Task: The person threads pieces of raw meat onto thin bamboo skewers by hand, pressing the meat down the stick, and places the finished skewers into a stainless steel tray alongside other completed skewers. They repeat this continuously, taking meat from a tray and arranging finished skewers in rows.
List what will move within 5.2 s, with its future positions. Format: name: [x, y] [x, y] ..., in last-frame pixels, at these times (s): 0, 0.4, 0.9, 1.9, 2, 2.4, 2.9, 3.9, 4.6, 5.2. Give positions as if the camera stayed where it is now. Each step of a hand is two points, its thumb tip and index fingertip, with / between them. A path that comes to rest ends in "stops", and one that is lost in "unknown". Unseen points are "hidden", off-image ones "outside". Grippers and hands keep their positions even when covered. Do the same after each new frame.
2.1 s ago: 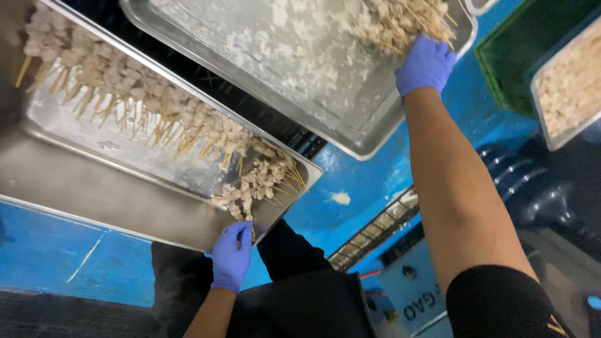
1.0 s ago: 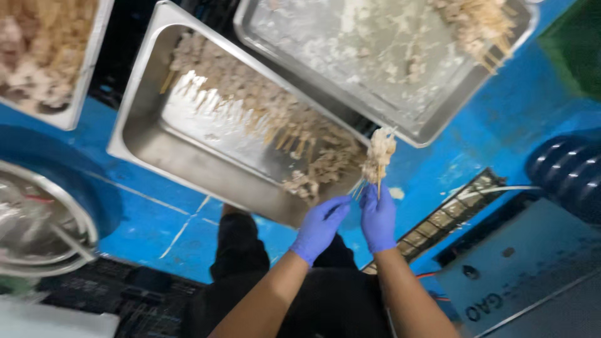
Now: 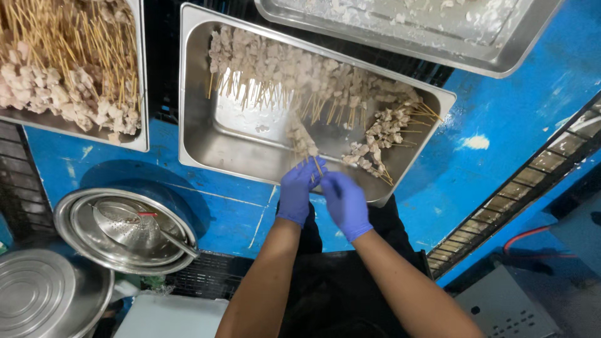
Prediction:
small bunch of meat skewers: [302, 143] [302, 161] [309, 166] [358, 143] [356, 141] [329, 136] [367, 137] [368, 109] hidden hidden
left hand: [311, 164]/[318, 158] [314, 188]/[320, 181] [315, 200]/[325, 199] [358, 172]/[363, 174] [358, 171]/[363, 175] [338, 164]/[342, 165] [360, 164]/[359, 163] [368, 132]/[377, 130] [373, 126]/[368, 136] [281, 128]/[282, 135]
right hand: [323, 183]/[324, 175] [325, 192]/[329, 187] [362, 183]/[366, 178] [363, 172]/[360, 168] [365, 171]/[364, 166] [373, 130]/[367, 133] [361, 159]/[356, 154] [376, 146]/[371, 147] [365, 161]/[370, 148] [342, 182]/[334, 181]

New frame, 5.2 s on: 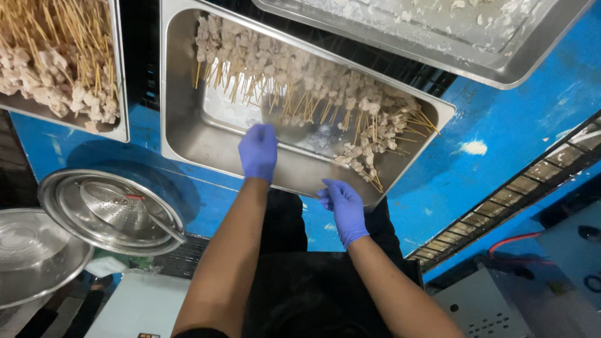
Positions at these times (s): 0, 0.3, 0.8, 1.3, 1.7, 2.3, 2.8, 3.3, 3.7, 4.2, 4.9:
single meat skewer: [269, 105] [300, 156] [378, 109] [377, 109] hidden hidden hidden hidden hidden hidden hidden
single meat skewer: [293, 121] [293, 121] [293, 121] [282, 126] [346, 139] [352, 106] hidden hidden hidden hidden hidden
left hand: [271, 126]/[272, 133] [295, 182]/[298, 184] [263, 121]/[258, 115] [256, 126]/[258, 129] [314, 169]/[316, 161] [347, 133]/[344, 135] [348, 156]/[332, 147] [354, 186]/[346, 176] [397, 186]/[396, 179] [522, 54]/[507, 57] [533, 31]/[508, 38]
right hand: [331, 185]/[323, 183] [312, 190]/[305, 188] [371, 135]/[366, 135] [371, 132]/[371, 132] [371, 175]/[368, 167] [518, 76]/[519, 72] outside outside outside [538, 41]/[550, 39] [532, 21]/[550, 17]

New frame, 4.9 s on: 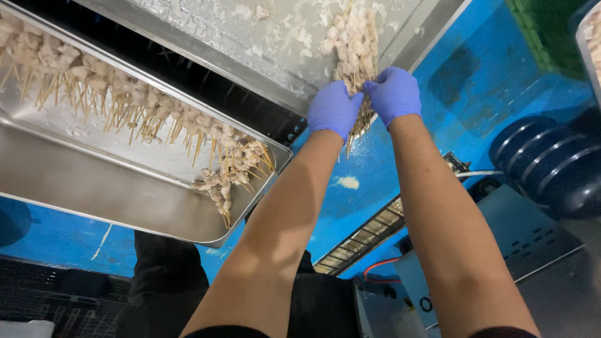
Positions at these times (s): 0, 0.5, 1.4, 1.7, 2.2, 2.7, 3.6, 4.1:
large bunch of meat skewers: [355, 52] [357, 55] [337, 115] stops
small bunch of meat skewers: hidden hidden [239, 173] [197, 179] [137, 147] [147, 138] [142, 135] [129, 139]
left hand: [361, 94]/[346, 95] [359, 87]/[348, 86] [255, 216]/[255, 221] [179, 224]/[178, 226] [128, 196]/[121, 199] [137, 183]/[131, 184] [125, 185]/[121, 183] [117, 184]/[109, 180]
right hand: [363, 84]/[377, 84] [385, 72]/[388, 75] [281, 223]/[274, 222] [194, 224]/[189, 220] [138, 204]/[132, 200] [143, 196]/[141, 188] [145, 186]/[146, 177] [206, 179]/[205, 174]

